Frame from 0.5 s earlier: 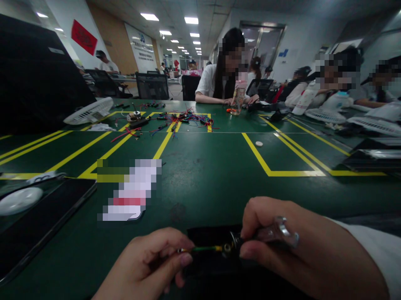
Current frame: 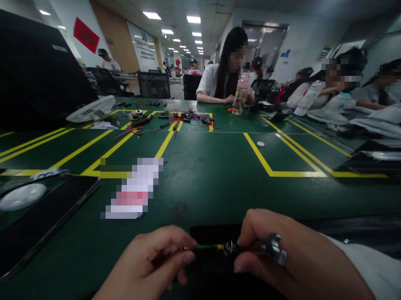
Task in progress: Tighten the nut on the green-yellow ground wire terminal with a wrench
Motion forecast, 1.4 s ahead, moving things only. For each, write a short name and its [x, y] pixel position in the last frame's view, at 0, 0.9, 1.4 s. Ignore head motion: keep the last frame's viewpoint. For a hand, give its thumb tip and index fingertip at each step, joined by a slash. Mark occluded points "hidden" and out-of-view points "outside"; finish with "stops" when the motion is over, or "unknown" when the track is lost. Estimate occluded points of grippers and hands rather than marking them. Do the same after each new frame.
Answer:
small silver wrench: [269, 247] [289, 242] [279, 246]
right hand: [241, 257]/[248, 255] [245, 252]/[257, 251] [249, 253]/[245, 258]

